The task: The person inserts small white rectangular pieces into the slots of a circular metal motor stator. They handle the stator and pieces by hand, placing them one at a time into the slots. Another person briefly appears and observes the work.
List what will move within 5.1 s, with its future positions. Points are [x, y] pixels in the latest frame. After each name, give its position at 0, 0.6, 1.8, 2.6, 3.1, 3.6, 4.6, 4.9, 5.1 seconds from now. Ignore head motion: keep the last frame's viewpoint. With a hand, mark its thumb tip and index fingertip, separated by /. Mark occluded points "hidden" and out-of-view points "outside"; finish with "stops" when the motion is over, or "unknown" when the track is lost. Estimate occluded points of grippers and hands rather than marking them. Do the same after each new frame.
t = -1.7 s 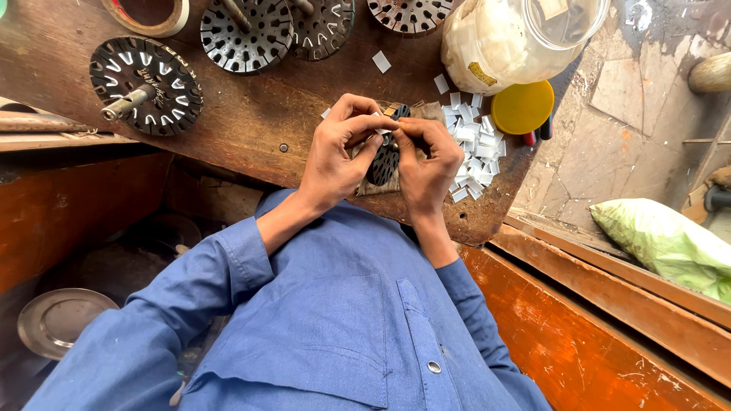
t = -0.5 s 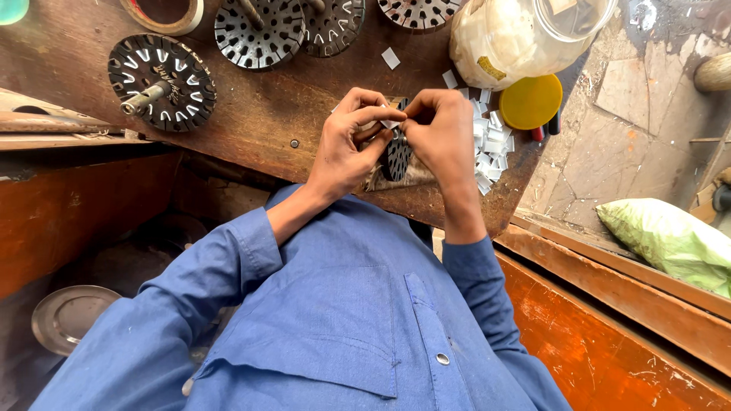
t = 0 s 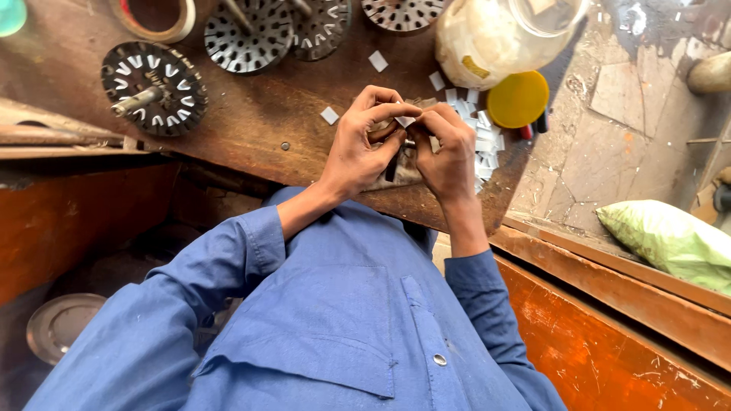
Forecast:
slotted metal motor stator with shaft: [396, 148] [396, 148] [396, 148] [389, 138] [404, 153] [424, 169] stops
small white rectangular piece: [405, 120] [380, 119] [376, 122] [385, 143] [389, 154] hidden hidden hidden hidden
left hand: [402, 135]/[419, 114] [380, 131]/[394, 111] [374, 134]/[389, 115] [375, 119]/[383, 123] [398, 138]/[404, 142] [421, 162]/[423, 155] [424, 165]/[424, 156] [417, 177]/[414, 165] [415, 176]/[411, 164]
right hand: [414, 127]/[414, 120] [396, 126]/[396, 121] [390, 126]/[411, 109] [395, 140]/[396, 138] [421, 151]/[431, 143] [443, 171]/[451, 167] [441, 172]/[442, 162] [442, 178]/[442, 164] [440, 178]/[440, 165]

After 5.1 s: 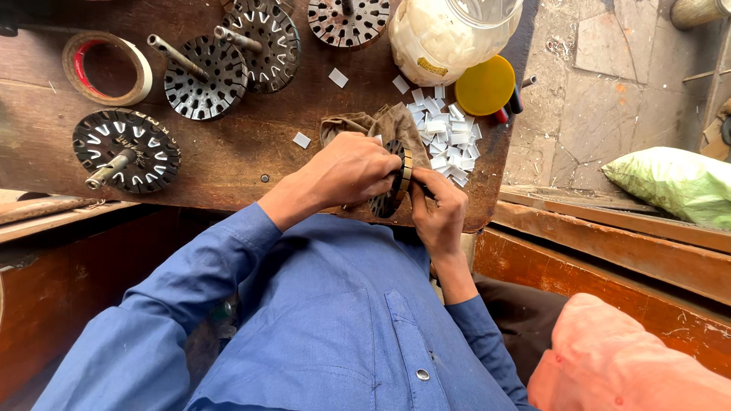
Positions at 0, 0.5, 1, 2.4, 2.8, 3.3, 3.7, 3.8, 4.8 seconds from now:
slotted metal motor stator with shaft: [394, 179] [390, 180] [366, 157] [372, 155] [372, 154] [392, 158] [392, 158] [388, 158] [381, 135]
left hand: [388, 186]/[381, 174] [384, 177]/[382, 169] [335, 149]/[337, 139] [357, 180]/[357, 142] [360, 186]/[354, 129] [414, 198]/[397, 134] [411, 199]/[392, 140] [407, 196]/[391, 146] [277, 230]/[296, 159]
right hand: [413, 182]/[410, 169] [405, 179]/[402, 171] [359, 166]/[368, 148] [362, 199]/[369, 141] [366, 194]/[381, 142] [380, 202]/[406, 154] [387, 205]/[412, 157] [387, 206]/[413, 158] [445, 132]/[448, 109]

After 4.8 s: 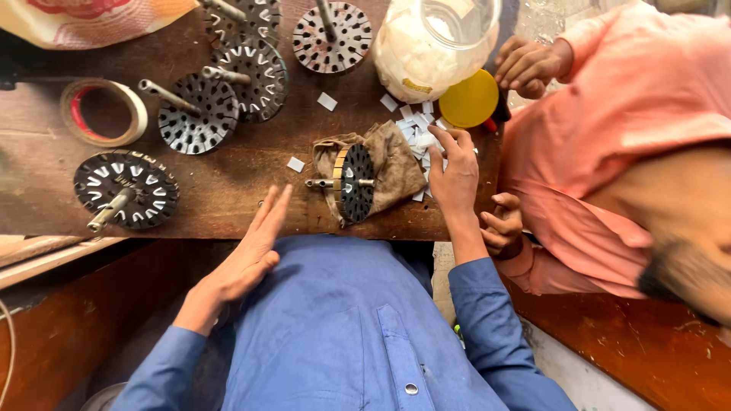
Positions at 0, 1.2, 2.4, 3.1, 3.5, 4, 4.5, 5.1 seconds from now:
small white rectangular piece: hidden [418, 149] [413, 220] [393, 187] [385, 180] [386, 186] [389, 182] [387, 176]
left hand: [272, 263]/[288, 191] [406, 191]/[405, 166] [392, 198]/[392, 175] [383, 194]/[387, 181] [380, 185]/[385, 171] [374, 187]/[382, 183] [384, 199]/[387, 185] [379, 184]/[375, 181]
right hand: [431, 149]/[431, 128] [421, 152]/[428, 151] [414, 227]/[424, 221] [393, 196]/[404, 194] [389, 194]/[395, 182] [396, 202]/[392, 191] [393, 191]/[397, 185] [394, 181]/[394, 177]

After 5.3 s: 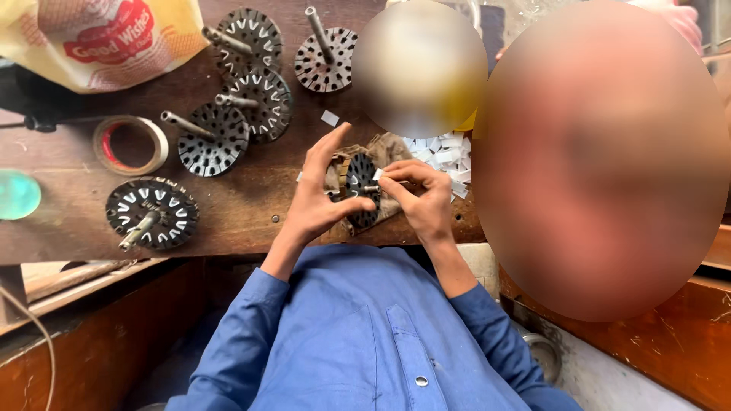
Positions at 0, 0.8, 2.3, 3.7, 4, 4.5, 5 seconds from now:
small white rectangular piece: hidden hidden hidden hidden hidden [437, 156] [395, 180]
left hand: [373, 208]/[343, 133] [391, 230]/[365, 150] [386, 223]/[363, 159] [386, 230]/[368, 162] [363, 238]/[344, 174] [305, 232]/[302, 183] [387, 182]/[391, 177]
right hand: [384, 182]/[384, 177] [379, 175]/[379, 170] [373, 183]/[377, 178] [441, 176]/[449, 157] [430, 165]/[429, 150] [431, 161]/[436, 153] [403, 183]/[397, 176]

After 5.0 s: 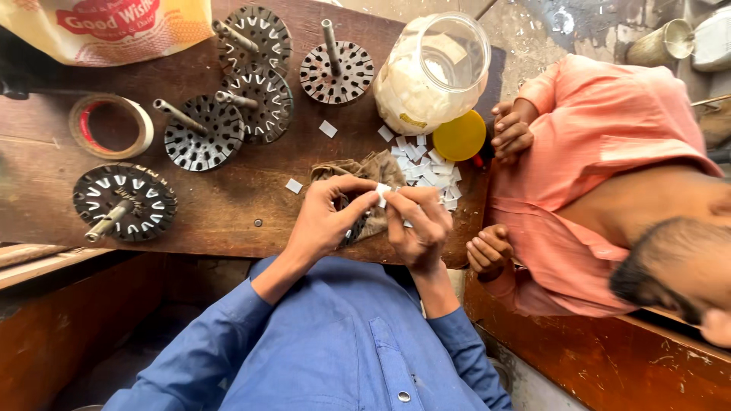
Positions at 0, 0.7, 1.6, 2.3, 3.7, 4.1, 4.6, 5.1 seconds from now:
slotted metal motor stator with shaft: [348, 211] [348, 211] [348, 206] [353, 197] [357, 182] [377, 189] [386, 189] [363, 201]
small white rectangular piece: [383, 194] [374, 198] [362, 202] [355, 207] hidden hidden hidden hidden
left hand: [375, 195]/[379, 190] [368, 194]/[375, 190] [362, 254]/[361, 166] [357, 238]/[367, 155] [349, 227]/[355, 185] [385, 235]/[384, 155] [396, 237]/[379, 153] [377, 252]/[365, 160]
right hand: [390, 198]/[387, 191] [379, 205]/[377, 198] [365, 208]/[366, 202] [357, 213]/[359, 208] [355, 192]/[361, 191] [392, 216]/[407, 192] [395, 224]/[442, 184] [415, 180]/[414, 166]

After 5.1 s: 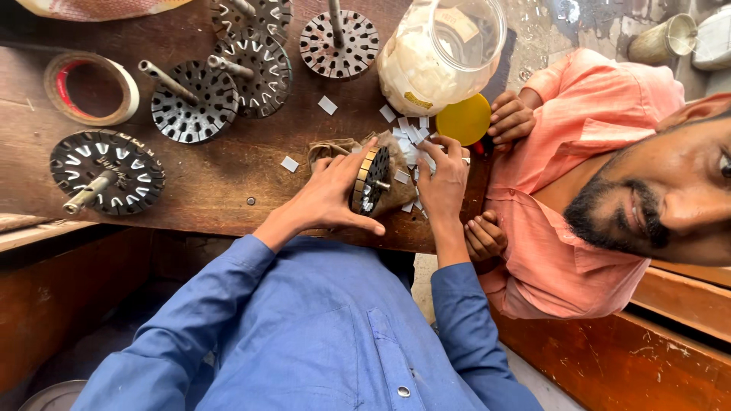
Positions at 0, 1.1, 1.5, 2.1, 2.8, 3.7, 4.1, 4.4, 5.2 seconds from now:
small white rectangular piece: hidden [414, 176] [420, 174] [413, 183] [411, 186] [421, 184] [420, 188] [426, 186] [428, 198]
left hand: [380, 235]/[373, 137] [401, 174]/[406, 158] [419, 191]/[424, 159] [415, 177]/[420, 165] [408, 187]/[408, 176] [410, 193]/[412, 182] [412, 197]/[419, 185] [416, 192]/[421, 180] [421, 204]/[426, 195]
right hand: [421, 161]/[421, 147] [410, 193]/[419, 182] [427, 186]/[427, 172] [415, 189]/[407, 185] [416, 195]/[411, 192] [413, 200]/[413, 196] [417, 202]/[415, 198] [421, 199]/[422, 195] [421, 208]/[429, 205]

